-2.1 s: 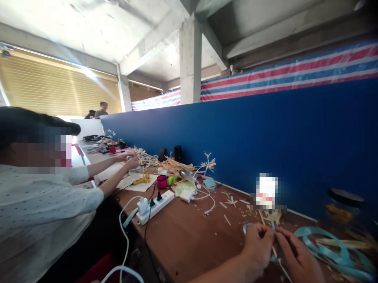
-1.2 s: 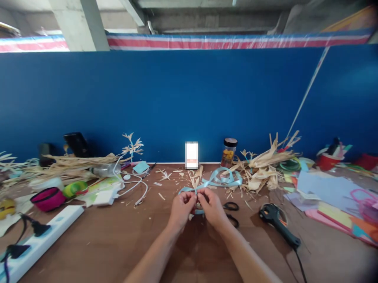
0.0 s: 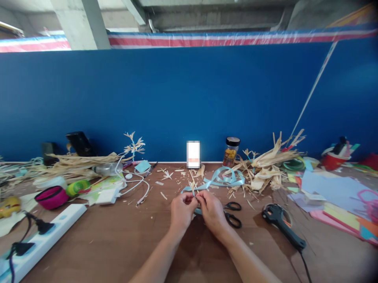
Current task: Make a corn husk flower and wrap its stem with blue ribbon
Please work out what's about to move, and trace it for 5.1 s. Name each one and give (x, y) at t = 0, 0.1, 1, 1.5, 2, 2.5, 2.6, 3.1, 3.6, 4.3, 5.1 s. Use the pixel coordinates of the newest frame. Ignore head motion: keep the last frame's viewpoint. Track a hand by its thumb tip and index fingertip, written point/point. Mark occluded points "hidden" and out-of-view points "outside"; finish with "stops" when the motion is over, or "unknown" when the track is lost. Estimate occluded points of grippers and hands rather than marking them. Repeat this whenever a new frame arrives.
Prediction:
corn husk flower on wire stem: (193, 189) (193, 189) (186, 187) (183, 186) (188, 188) (193, 189) stops
light blue ribbon: (210, 183) (210, 183) (208, 191) (207, 191) (205, 199) (200, 211) stops
left hand: (197, 198)/(199, 196) (197, 198)/(199, 196) (190, 193)/(191, 196) (186, 188)/(186, 191) (192, 191)/(193, 194) (196, 194)/(196, 195) stops
right hand: (201, 196)/(197, 199) (201, 196)/(197, 198) (217, 188)/(213, 188) (208, 209)/(207, 209) (205, 186)/(203, 185) (199, 191)/(198, 192) (199, 191)/(198, 192) (198, 192)/(198, 194) (204, 189)/(204, 189) (204, 191)/(204, 191) (202, 191)/(201, 192)

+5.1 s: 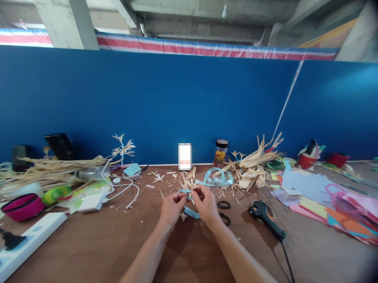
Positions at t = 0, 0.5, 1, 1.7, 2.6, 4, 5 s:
light blue ribbon: (193, 212) (193, 213) (193, 213) (192, 213) (192, 212) (197, 205) (197, 221)
right hand: (194, 191)/(192, 192) (193, 192)/(192, 193) (194, 192)/(192, 193) (193, 192)/(192, 193) (193, 193)/(192, 194) (205, 196)/(205, 196) (193, 202)/(193, 205)

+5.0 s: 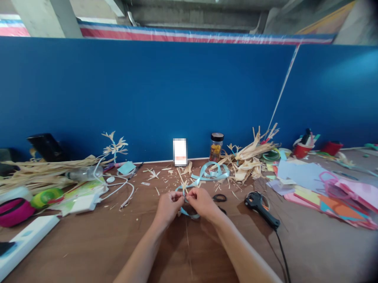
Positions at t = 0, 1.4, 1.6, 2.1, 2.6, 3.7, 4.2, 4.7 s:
left hand: (186, 197)/(188, 195) (187, 195)/(187, 199) (186, 196)/(187, 199) (185, 194)/(184, 199) (183, 190)/(184, 195) (184, 195)/(184, 202) (184, 194)/(183, 200) (184, 193)/(184, 198)

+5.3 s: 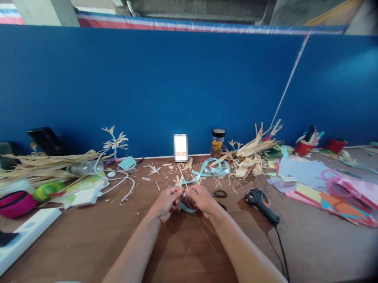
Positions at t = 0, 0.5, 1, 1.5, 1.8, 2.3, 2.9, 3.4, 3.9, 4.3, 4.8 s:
corn husk flower on wire stem: (180, 184) (179, 184) (177, 184) (174, 181) (157, 186) (142, 191) (171, 203) (173, 205) (174, 204) (176, 200) (174, 198)
light blue ribbon: (189, 209) (189, 208) (188, 205) (187, 204) (182, 191) (189, 232) (194, 250) (193, 249) (194, 248) (194, 246) (194, 242)
left hand: (185, 189)/(184, 193) (184, 189)/(182, 193) (185, 189)/(182, 192) (182, 187)/(178, 189) (165, 193)/(162, 194) (148, 199)/(144, 199) (173, 213)/(170, 214) (178, 214)/(175, 217) (179, 213)/(175, 215) (177, 213)/(177, 208) (174, 211)/(174, 207)
right hand: (186, 189)/(187, 194) (185, 191)/(188, 193) (186, 192)/(190, 190) (185, 194)/(185, 186) (188, 187)/(186, 186) (197, 204)/(197, 200) (174, 218)/(175, 216) (173, 219)/(178, 223) (174, 217)/(178, 221) (177, 214)/(179, 215) (175, 209)/(176, 212)

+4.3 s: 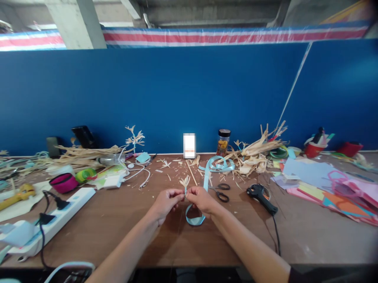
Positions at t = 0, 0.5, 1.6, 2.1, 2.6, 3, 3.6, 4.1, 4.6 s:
corn husk flower on wire stem: (185, 186) (184, 184) (185, 179) (189, 177) (190, 178) (192, 176) (186, 175) (185, 174) (183, 174)
light blue ribbon: (199, 221) (199, 218) (201, 217) (202, 213) (201, 213) (202, 207) stops
left hand: (186, 194)/(186, 193) (184, 193)/(183, 191) (185, 188)/(186, 190) (187, 185)/(188, 187) (190, 187)/(189, 186) (191, 186)/(190, 186) (187, 184)/(187, 188) (186, 183)/(186, 186) (184, 182)/(183, 185)
right hand: (186, 196)/(188, 198) (184, 193)/(185, 195) (184, 184)/(185, 190) (187, 181)/(188, 187) (188, 183)/(189, 188) (190, 183)/(191, 186) (187, 179)/(187, 185) (187, 181)/(187, 184) (188, 180)/(191, 185)

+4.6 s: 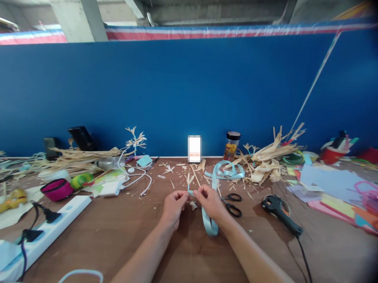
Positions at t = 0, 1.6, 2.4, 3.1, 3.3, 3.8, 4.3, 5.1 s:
corn husk flower on wire stem: (189, 184) (186, 182) (186, 183) (187, 182) (189, 183) (195, 186) (197, 187) (188, 182)
light blue ribbon: (213, 228) (215, 207) (214, 210) (212, 224) (209, 229) (206, 232) (205, 233) (212, 216)
black hot glue gun: (280, 213) (282, 210) (291, 199) (212, 178) (207, 177) (208, 181) (210, 181) (216, 177)
left hand: (190, 193)/(189, 196) (188, 192)/(187, 194) (187, 193)/(188, 196) (189, 192)/(190, 196) (191, 193)/(192, 198) (195, 195)/(196, 199) (197, 197)/(198, 201) (190, 194)/(190, 194)
right hand: (195, 191)/(198, 196) (290, 200)/(287, 199) (290, 208)/(291, 199) (208, 187)/(209, 190) (200, 189)/(204, 185) (196, 193)/(200, 188) (197, 192)/(202, 190) (214, 185)/(209, 188)

